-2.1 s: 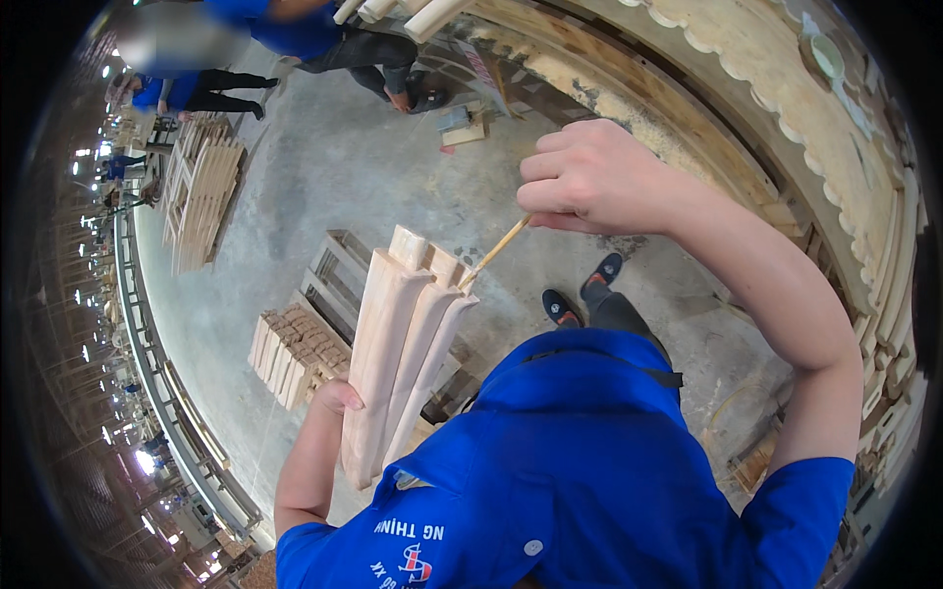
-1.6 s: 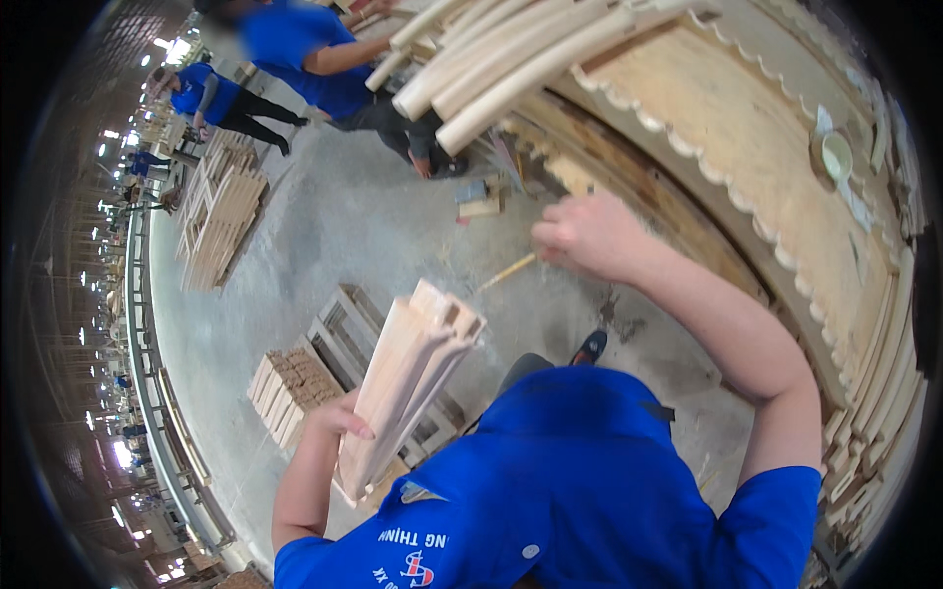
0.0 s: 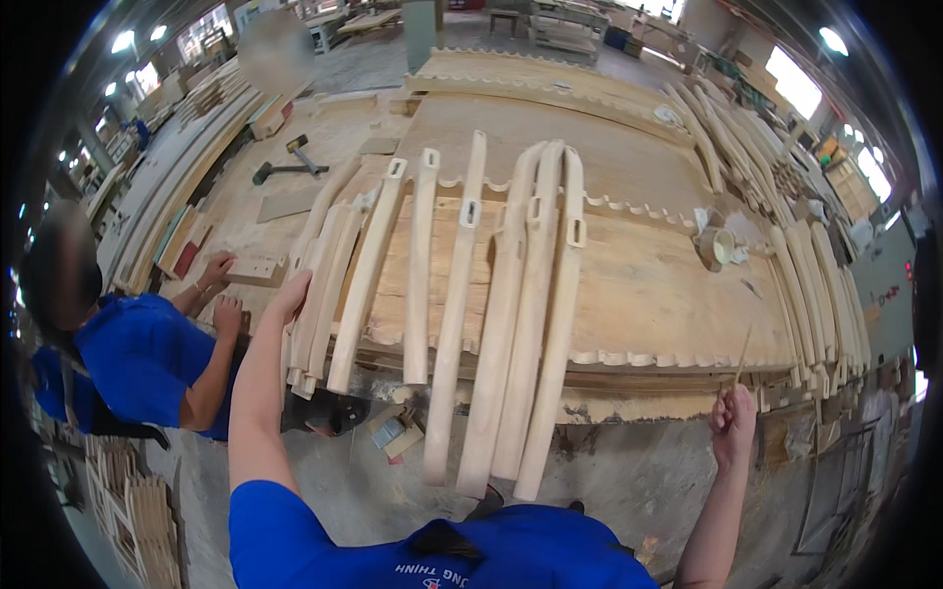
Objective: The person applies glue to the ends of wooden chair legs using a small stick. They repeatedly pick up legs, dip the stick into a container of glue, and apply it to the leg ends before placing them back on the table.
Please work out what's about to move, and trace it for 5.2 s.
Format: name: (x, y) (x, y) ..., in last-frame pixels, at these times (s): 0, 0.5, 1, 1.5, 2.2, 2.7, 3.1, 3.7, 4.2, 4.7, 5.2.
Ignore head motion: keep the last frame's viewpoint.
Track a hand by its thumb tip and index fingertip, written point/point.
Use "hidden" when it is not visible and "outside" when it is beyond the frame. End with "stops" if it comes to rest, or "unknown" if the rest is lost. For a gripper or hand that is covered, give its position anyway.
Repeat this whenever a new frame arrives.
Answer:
thin wooden glue stick: (740, 365) (734, 363) (727, 355) (721, 340) (719, 386) (756, 415) (773, 420) (784, 535) (842, 452) (865, 377) (863, 368)
bundle of wooden chair legs: (323, 292) (326, 288) (326, 291) (322, 296) (334, 301) (359, 283) (359, 283) hidden hidden hidden hidden
left hand: (322, 266)/(328, 271) (335, 278)/(330, 284) (335, 265)/(343, 281) (346, 273)/(335, 284) (325, 282)/(322, 275) (332, 275)/(333, 268) (406, 257)/(399, 214) (744, 454)/(758, 430) (754, 458)/(759, 444) (762, 441)/(757, 428) (779, 459)/(774, 447)
right hand: (741, 385)/(731, 397) (732, 382)/(722, 389) (724, 376)/(712, 382) (719, 363)/(707, 369) (719, 387)/(712, 395) (750, 427)/(741, 432) (758, 436)/(753, 436) (780, 532)/(774, 533) (848, 439)/(838, 440) (869, 361)/(856, 367) (858, 351)/(853, 355)

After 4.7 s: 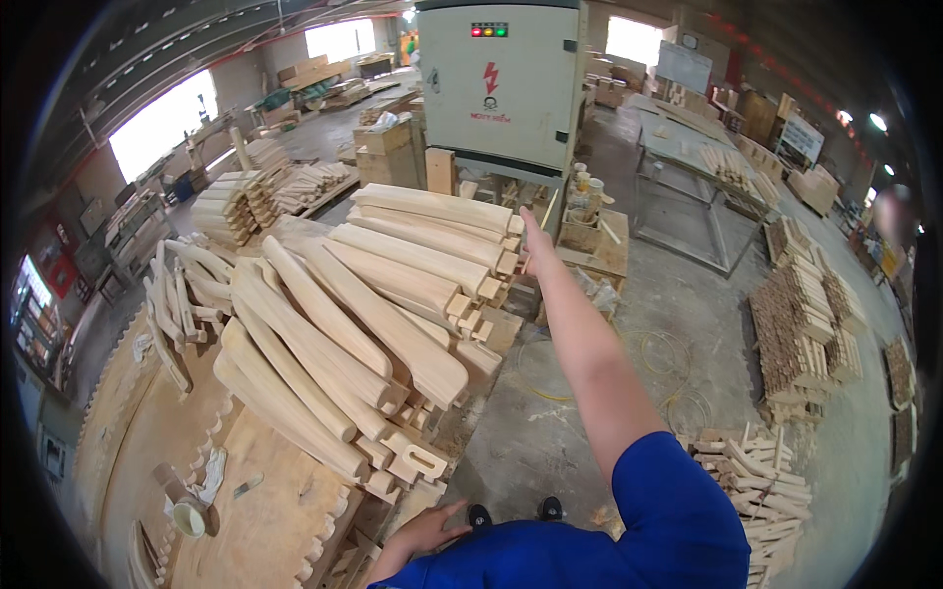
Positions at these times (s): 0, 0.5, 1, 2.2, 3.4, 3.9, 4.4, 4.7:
thin wooden glue stick: (547, 216) (534, 207) (548, 204) (620, 283) (685, 393) (553, 461) outside (211, 505)
bundle of wooden chair legs: (438, 212) (444, 211) (464, 207) (620, 322) (613, 358) outside hidden hidden
left hand: (470, 530)/(464, 501) (522, 510)/(513, 484) (564, 422)/(557, 397) (595, 326)/(599, 324) (644, 398)/(625, 370) outside unknown
right hand: (521, 204)/(521, 225) (497, 214)/(501, 221) (516, 214)/(519, 223) (625, 325)/(621, 317) (674, 405)/(660, 402) (546, 494)/(507, 488) outside (219, 511)/(222, 500)

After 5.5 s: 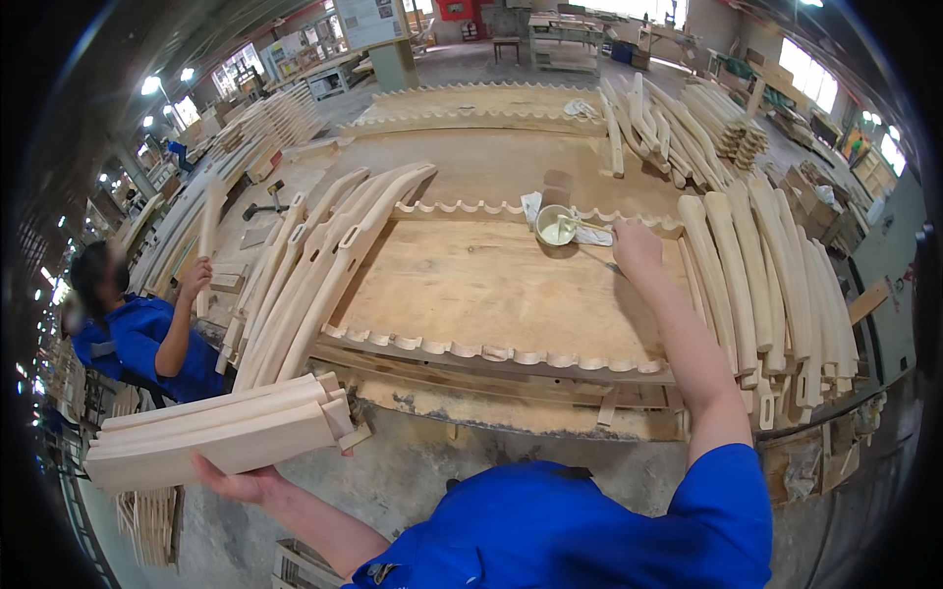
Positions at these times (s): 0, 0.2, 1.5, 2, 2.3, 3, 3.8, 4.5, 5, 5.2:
thin wooden glue stick: (594, 225) (586, 234) (485, 288) (328, 474) (320, 505) (307, 521) (300, 520) (326, 562) (332, 566) (348, 569)
bundle of wooden chair legs: (221, 433) (214, 418) (222, 454) (228, 541) (228, 561) (235, 572) (238, 577) outside stops
left hand: (188, 459)/(192, 427) (179, 438)/(184, 405) (190, 454)/(192, 451) (198, 545)/(200, 542) (199, 566)/(201, 559) (198, 584)/(203, 571) outside/(199, 580) outside outside outside
right hand: (617, 232)/(619, 231) (614, 243)/(617, 243) (517, 293)/(516, 297) (348, 465)/(357, 457) (338, 497)/(344, 491) (322, 513)/(332, 503) (318, 509)/(329, 501) (343, 550)/(363, 549) (352, 561)/(363, 555) (367, 565)/(377, 558)

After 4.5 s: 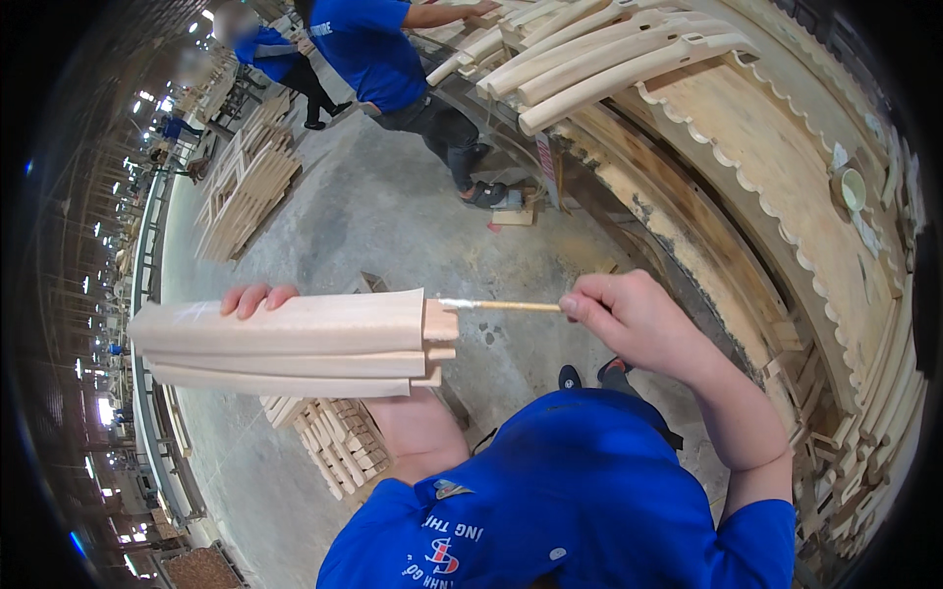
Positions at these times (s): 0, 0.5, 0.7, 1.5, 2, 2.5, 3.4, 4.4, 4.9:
thin wooden glue stick: (519, 306) (517, 315) (529, 330) (520, 342) (513, 354) (509, 344) (542, 342) (860, 214) (858, 218)
bundle of wooden chair legs: (292, 343) (293, 354) (291, 350) (290, 342) (298, 334) (295, 333) (321, 309) (526, 201) (526, 179)
left hand: (224, 362)/(223, 306) (216, 373)/(214, 335) (219, 369)/(218, 319) (211, 359)/(210, 310) (214, 366)/(212, 307) (216, 354)/(216, 293) (242, 362)/(245, 251) (477, 262)/(504, 185) (474, 240)/(510, 166)
right hand: (569, 303)/(579, 315) (555, 323)/(571, 323) (563, 339)/(578, 337) (558, 346)/(569, 348) (543, 355)/(552, 365) (534, 355)/(550, 350) (573, 351)/(578, 349) (868, 227)/(866, 225) (863, 238)/(864, 237)

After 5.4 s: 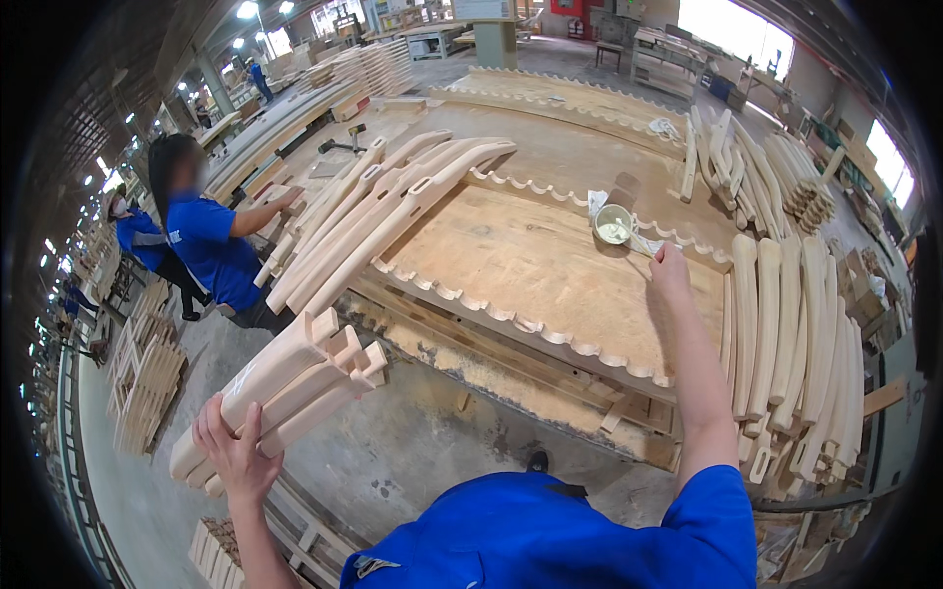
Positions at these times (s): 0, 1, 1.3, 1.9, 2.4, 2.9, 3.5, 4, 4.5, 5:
thin wooden glue stick: (642, 243) (398, 329) (389, 342) (389, 361) (404, 373) (413, 388) (402, 379) (452, 358) (636, 225) (632, 238)
bundle of wooden chair legs: (276, 398) (267, 419) (264, 431) (263, 436) (264, 439) (265, 440) (277, 440) (353, 427) (400, 459) (393, 468)
left hand: (261, 441)/(250, 404) (261, 444)/(270, 430) (257, 454)/(267, 442) (250, 473)/(258, 453) (251, 475)/(254, 454) (255, 474)/(259, 452) (264, 477)/(273, 448) (348, 489)/(329, 426) (367, 474)/(395, 471) (363, 485)/(387, 484)
right hand: (650, 255)/(654, 257) (429, 312)/(450, 311) (416, 330)/(435, 324) (415, 347)/(430, 342) (430, 359)/(446, 352) (439, 369)/(451, 361) (428, 366)/(448, 360) (477, 351)/(492, 352) (662, 228)/(664, 229) (647, 249)/(648, 249)

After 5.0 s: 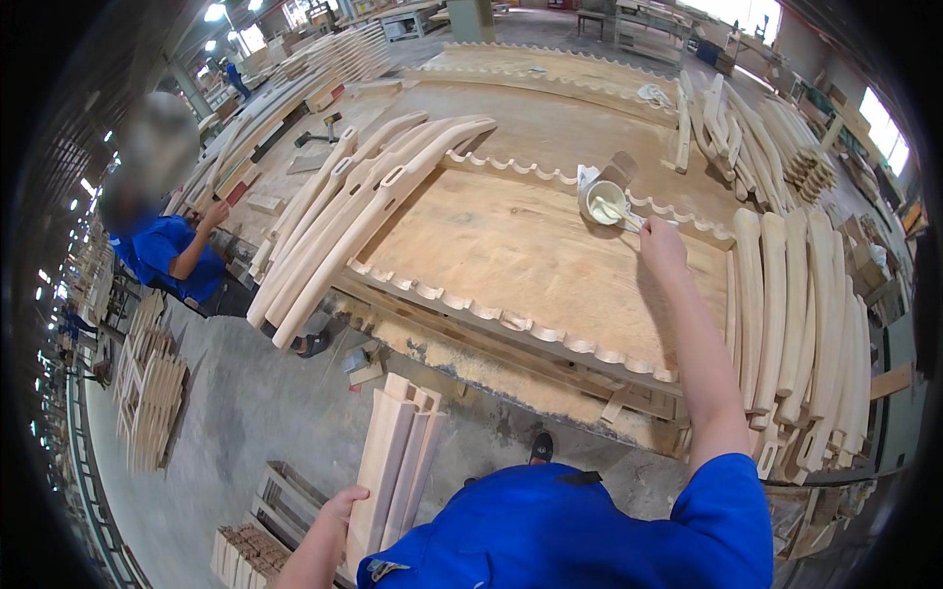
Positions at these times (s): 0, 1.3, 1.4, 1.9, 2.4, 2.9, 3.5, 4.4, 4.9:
thin wooden glue stick: (628, 216) (609, 221) (533, 259) (387, 397) (407, 428) (390, 423) (392, 431) (396, 466) (372, 430)
bundle of wooden chair legs: (392, 471) (374, 490) (374, 495) (369, 516) (367, 525) (359, 526) (356, 524) (345, 525) (348, 515)
left hand: (363, 493)/(389, 487) (347, 504)/(379, 497) (350, 512)/(380, 504) (346, 530)/(373, 519) (340, 541)/(369, 526) (325, 543)/(356, 527) (322, 540)/(350, 523) (308, 538)/(341, 527) (317, 530)/(345, 512)
right hand: (645, 228)/(646, 227) (622, 229)/(624, 229) (559, 258)/(563, 256) (395, 386)/(411, 370) (412, 412)/(424, 393) (396, 416)/(414, 400) (399, 421)/(417, 406) (403, 454)/(415, 440) (382, 423)/(395, 412)

